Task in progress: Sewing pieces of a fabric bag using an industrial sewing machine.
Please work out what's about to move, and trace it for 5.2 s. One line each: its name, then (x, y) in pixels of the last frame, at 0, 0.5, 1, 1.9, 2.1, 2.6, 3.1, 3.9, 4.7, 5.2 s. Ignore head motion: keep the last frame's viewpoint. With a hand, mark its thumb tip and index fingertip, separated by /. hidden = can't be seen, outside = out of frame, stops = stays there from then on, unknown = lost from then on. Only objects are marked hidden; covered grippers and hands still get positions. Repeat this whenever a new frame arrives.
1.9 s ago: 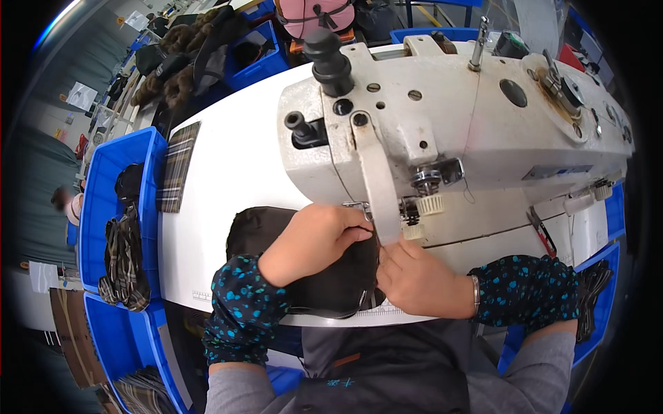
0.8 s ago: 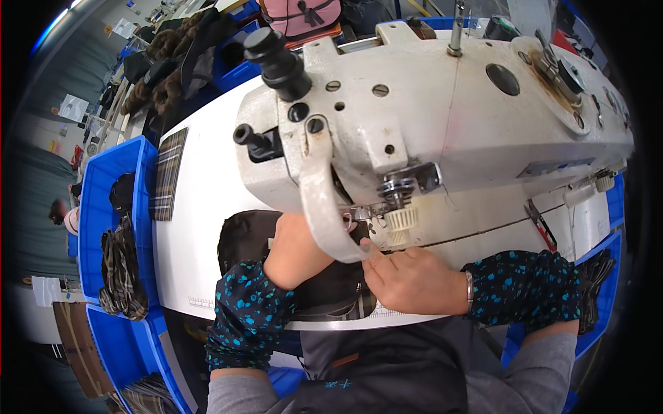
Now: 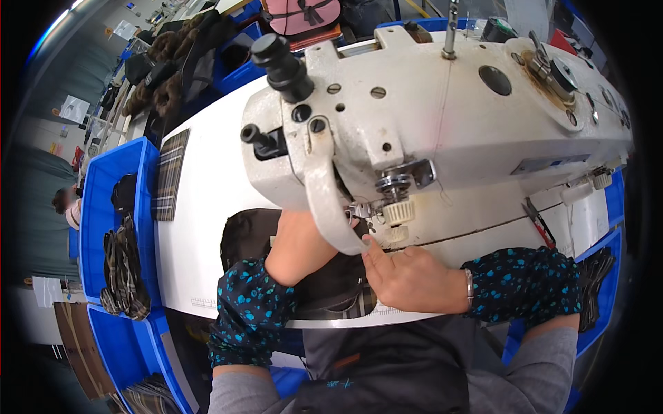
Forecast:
dark fabric bag with plaid panel and zipper: (297, 265) (297, 253) (299, 244) (291, 233) (291, 233) (286, 215) (287, 221) (286, 224) stops
left hand: (355, 223)/(334, 214) (348, 200)/(339, 191) (334, 193)/(334, 171) (346, 275)/(362, 245) (353, 275)/(364, 244) (358, 241)/(360, 220) (343, 253)/(359, 233) (351, 255)/(361, 236) (349, 227)/(348, 226) (338, 228)/(339, 217)
right hand: (383, 272)/(375, 253) (380, 259)/(373, 243) (386, 252)/(365, 224) (383, 288)/(377, 272) (387, 288)/(384, 277) (389, 261)/(375, 242) (384, 267)/(378, 250) (385, 273)/(372, 257) (381, 254)/(368, 237) (382, 245)/(370, 227)

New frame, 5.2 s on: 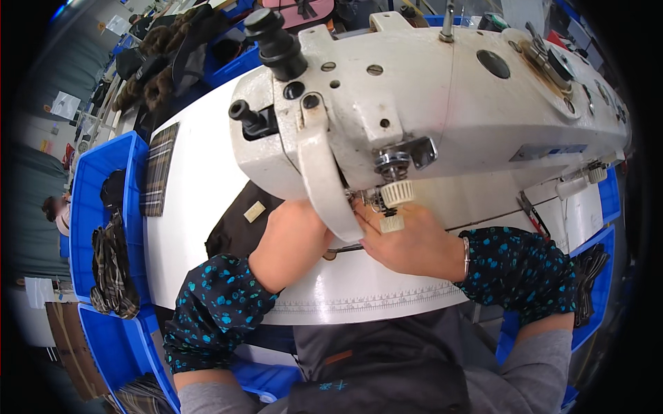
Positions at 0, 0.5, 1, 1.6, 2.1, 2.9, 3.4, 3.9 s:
dark fabric bag with plaid panel and zipper: (271, 217) (273, 222) (295, 249) (297, 256) (309, 261) (306, 259) (310, 249) (306, 249)
left hand: (329, 221)/(331, 210) (339, 221)/(339, 211) (347, 235)/(346, 224) (318, 212)/(318, 206) (314, 231)/(318, 220) (340, 257)/(360, 232) (343, 228)/(351, 215) (347, 251)/(359, 236)
right hand: (375, 238)/(362, 220) (369, 247)/(354, 228) (373, 244)/(371, 235) (374, 237)/(364, 220) (371, 233)/(350, 222) (374, 287)/(378, 277) (376, 267)/(379, 256) (379, 280)/(372, 262)

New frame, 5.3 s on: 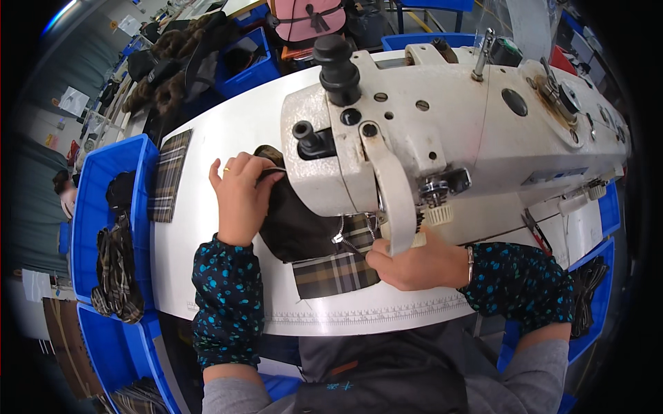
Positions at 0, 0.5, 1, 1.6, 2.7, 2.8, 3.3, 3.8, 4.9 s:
dark fabric bag with plaid panel and zipper: (314, 228) (314, 222) (317, 223) (321, 227) (315, 213) (312, 212) (308, 214) (306, 214) (291, 217)
left hand: (276, 179)/(276, 169) (350, 253)/(364, 235) (346, 262)/(361, 244) (359, 281)/(367, 267) (355, 253)/(371, 233) (351, 248)/(370, 227) (350, 251)/(365, 231) (352, 249)/(364, 230) (348, 246)/(350, 237)
right hand: (388, 270)/(387, 263) (391, 255)/(385, 246) (396, 262)/(390, 253) (389, 300)/(380, 276) (384, 274)/(371, 251) (385, 270)/(369, 245) (385, 271)/(368, 249) (384, 269)/(367, 249) (385, 258)/(368, 239)

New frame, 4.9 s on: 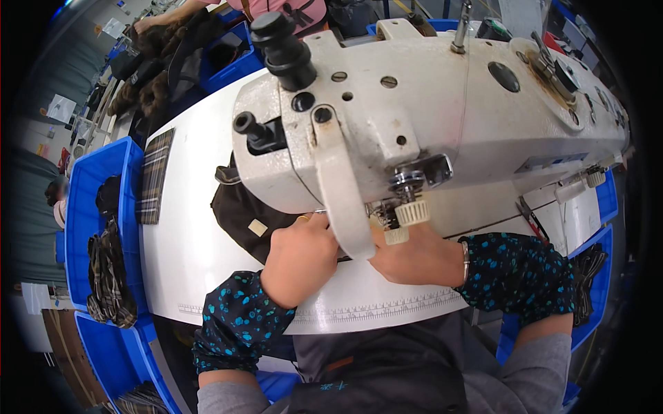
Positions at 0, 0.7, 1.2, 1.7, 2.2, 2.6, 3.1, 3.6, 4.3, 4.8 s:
dark fabric bag with plaid panel and zipper: (271, 214) (277, 225) (281, 228) (279, 233) (277, 233) (279, 234) (279, 222) (277, 227) (266, 218) (265, 218)
left hand: (333, 241)/(334, 233) (339, 247)/(339, 229) (336, 245)/(351, 223) (340, 244)/(353, 221) (333, 250)/(354, 224) (346, 252)/(355, 224) (348, 238)/(356, 213) (343, 251)/(355, 229) (334, 233)/(338, 222) (330, 233)/(329, 225)
right hand: (373, 252)/(353, 233) (375, 247)/(364, 235) (358, 268)/(358, 255) (371, 264)/(370, 255) (374, 264)/(375, 257) (376, 270)/(381, 263) (373, 262)/(369, 246) (373, 275)/(368, 260) (371, 249)/(356, 224) (374, 251)/(358, 227)

